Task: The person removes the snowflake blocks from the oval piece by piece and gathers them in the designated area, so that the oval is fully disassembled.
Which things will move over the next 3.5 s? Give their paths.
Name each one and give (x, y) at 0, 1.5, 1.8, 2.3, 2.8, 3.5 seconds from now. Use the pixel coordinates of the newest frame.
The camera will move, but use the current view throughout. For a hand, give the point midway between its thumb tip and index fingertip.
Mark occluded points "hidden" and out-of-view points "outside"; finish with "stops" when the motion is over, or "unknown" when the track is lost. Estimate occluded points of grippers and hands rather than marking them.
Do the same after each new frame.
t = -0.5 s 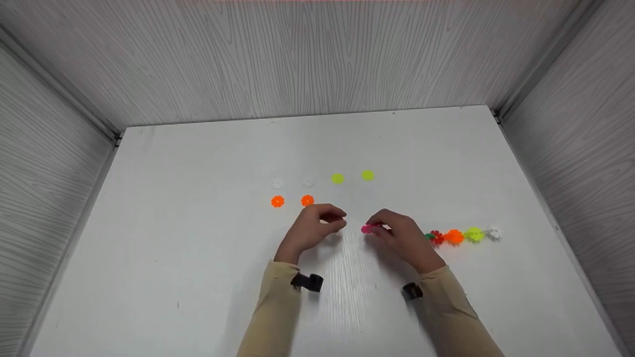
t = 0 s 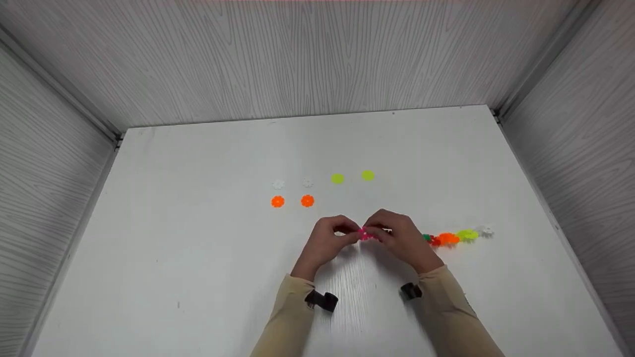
pink snowflake block: (364, 234) (360, 229) (360, 231) (359, 233) (357, 234) (344, 224)
left hand: (358, 228) (354, 220) (354, 222) (352, 223) (351, 223) (340, 216)

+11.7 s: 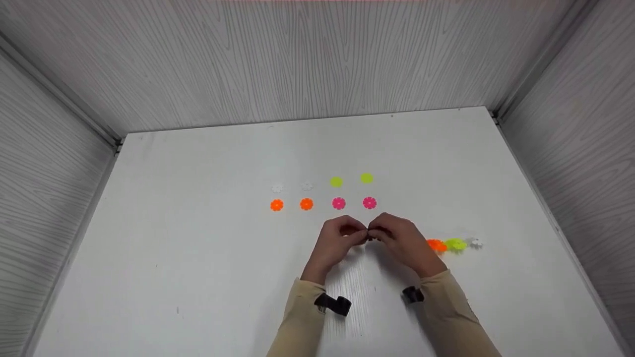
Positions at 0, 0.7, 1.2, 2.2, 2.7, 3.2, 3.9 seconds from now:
multicolored chain of snowflake blocks: hidden (419, 241) (421, 244) (434, 249) (443, 251) stops
dark brown snowflake block: hidden (354, 238) (355, 237) (334, 230) (294, 225) (275, 227) (277, 228)

